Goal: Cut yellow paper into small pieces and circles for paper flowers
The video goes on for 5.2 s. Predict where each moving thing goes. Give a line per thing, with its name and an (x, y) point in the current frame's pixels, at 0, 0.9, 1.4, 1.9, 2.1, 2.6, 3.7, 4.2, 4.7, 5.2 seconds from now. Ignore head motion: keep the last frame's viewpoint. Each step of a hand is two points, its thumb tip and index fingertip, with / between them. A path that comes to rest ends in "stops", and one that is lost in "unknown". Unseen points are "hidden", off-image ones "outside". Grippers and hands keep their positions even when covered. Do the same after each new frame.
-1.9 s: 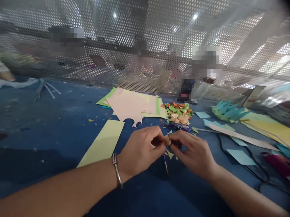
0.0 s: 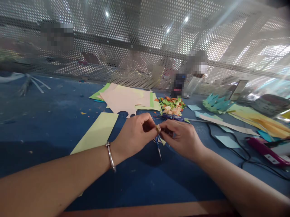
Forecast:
small peach paper flower: (158, 128) (159, 129) (158, 130) (158, 130) (157, 130) (156, 130) (148, 112) (148, 110) (148, 110) (150, 112)
blue hot glue gun: (174, 119) (174, 119) (174, 119) (174, 119) (174, 119) (174, 119) (178, 119) (180, 112) (196, 101) (188, 109)
left hand: (158, 129)/(154, 131) (155, 133)/(155, 133) (154, 135)/(154, 136) (154, 133)/(153, 135) (153, 133)/(152, 135) (152, 133)/(151, 134) (148, 114)/(146, 114) (148, 112)/(145, 112) (149, 113)/(145, 111) (150, 113)/(149, 113)
right hand: (163, 131)/(159, 132) (165, 132)/(163, 135) (165, 134)/(164, 138) (163, 133)/(169, 140) (162, 133)/(165, 140) (161, 134)/(163, 142) (177, 126)/(182, 124) (180, 115)/(182, 117) (196, 106)/(192, 108) (180, 118)/(190, 126)

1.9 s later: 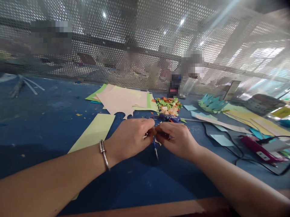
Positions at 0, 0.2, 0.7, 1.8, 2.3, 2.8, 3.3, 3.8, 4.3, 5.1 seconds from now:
small peach paper flower: (154, 131) (153, 131) (152, 130) (145, 113) (144, 111) (144, 111) (146, 113) stops
blue hot glue gun: (172, 119) (172, 119) (172, 119) (174, 119) (176, 113) (190, 101) (183, 109) (182, 111) stops
left hand: (150, 134)/(149, 136) (150, 134)/(149, 136) (148, 134)/(147, 135) (144, 115)/(142, 115) (144, 113)/(142, 113) (145, 114)/(142, 112) (146, 114)/(145, 114) (146, 116)/(146, 116) (145, 116)/(147, 117) (146, 114)/(144, 114)
right hand: (159, 133)/(165, 140) (158, 134)/(161, 140) (157, 135)/(159, 143) (174, 126)/(179, 125) (176, 116)/(178, 118) (190, 107)/(186, 109) (175, 118)/(185, 127) (173, 122)/(186, 129) stops

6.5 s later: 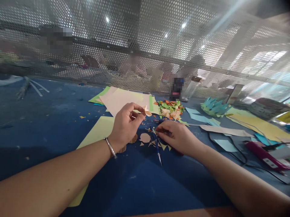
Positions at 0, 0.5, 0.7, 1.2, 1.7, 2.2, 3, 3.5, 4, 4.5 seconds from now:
small peach paper flower: (148, 112) (147, 113) (147, 113) (148, 114) (153, 120) (154, 121) (145, 136) (147, 139) stops
tiny yellow paper piece: hidden hidden hidden (152, 126) (160, 126) (160, 127) (162, 129) (159, 131) stops
left hand: (146, 114)/(144, 113) (145, 115)/(144, 114) (145, 115)/(144, 114) (147, 116)/(145, 114) (149, 124)/(152, 125) (154, 122)/(151, 122) (140, 132)/(144, 133) (159, 131)/(155, 134) (158, 130)/(156, 133) (159, 133)/(157, 134)
right hand: (160, 133)/(157, 134) (153, 130)/(150, 129) (151, 129)/(149, 129) (157, 128)/(154, 130) (167, 126)/(163, 128) (167, 128)/(163, 130) (167, 129)/(163, 130) (165, 133)/(160, 134) stops

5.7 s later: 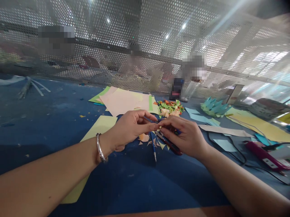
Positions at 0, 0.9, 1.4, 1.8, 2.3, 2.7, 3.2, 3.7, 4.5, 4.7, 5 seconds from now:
small peach paper flower: (143, 137) (144, 133) (150, 128) (152, 128) stops
tiny yellow paper piece: (160, 127) (155, 130) stops
left hand: (159, 126)/(156, 123) (142, 135)/(145, 131) (148, 130)/(151, 129) stops

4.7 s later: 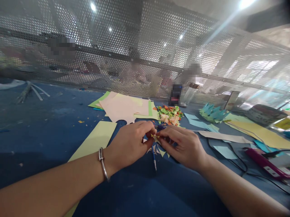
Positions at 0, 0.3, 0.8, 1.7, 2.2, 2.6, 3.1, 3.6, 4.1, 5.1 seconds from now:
small peach paper flower: (155, 137) (155, 138) (153, 133) (154, 131) (154, 130) (182, 115) (178, 120) stops
tiny yellow paper piece: (155, 137) (155, 138) (154, 132) (155, 130) (157, 128) hidden hidden hidden hidden hidden
left hand: (151, 137)/(153, 137) (150, 139)/(153, 138) (150, 135)/(151, 132) (153, 134)/(151, 133) (147, 123)/(145, 126) (138, 116)/(136, 117) (130, 133)/(128, 133) (146, 143)/(141, 137) (124, 124)/(122, 123) (125, 118)/(124, 120)
right hand: (162, 139)/(159, 139) (162, 139)/(158, 139) (161, 138)/(157, 136) (158, 138)/(156, 138) (162, 133)/(163, 137) (181, 113)/(183, 120) (176, 123)/(182, 129) (175, 130)/(186, 136) (175, 127)/(182, 134) (172, 128)/(179, 134)

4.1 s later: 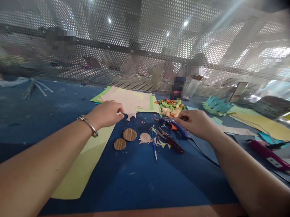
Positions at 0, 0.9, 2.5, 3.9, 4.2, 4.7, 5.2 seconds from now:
pink paper sheet with scalloped cuts: (123, 101) (121, 97) (91, 106) stops
yellow paper sheet with cut edge: hidden (130, 91) (129, 94) (131, 82) (122, 84) (119, 84) (128, 90)
larger brown cardboard disc: (130, 134) (130, 134) (130, 134) (130, 134) (128, 135) (131, 125) (145, 110)
left hand: (124, 117)/(123, 116) (125, 112)/(125, 114) (122, 82)/(120, 80) (141, 97)/(142, 105) (130, 95)/(137, 97) (128, 96)/(134, 99) (140, 104)/(146, 105)
right hand: (175, 119)/(182, 126) (172, 121)/(179, 126) (170, 119)/(176, 125) (158, 125)/(158, 125) (133, 140)/(134, 132) (137, 124)/(138, 128) (154, 108)/(152, 114)

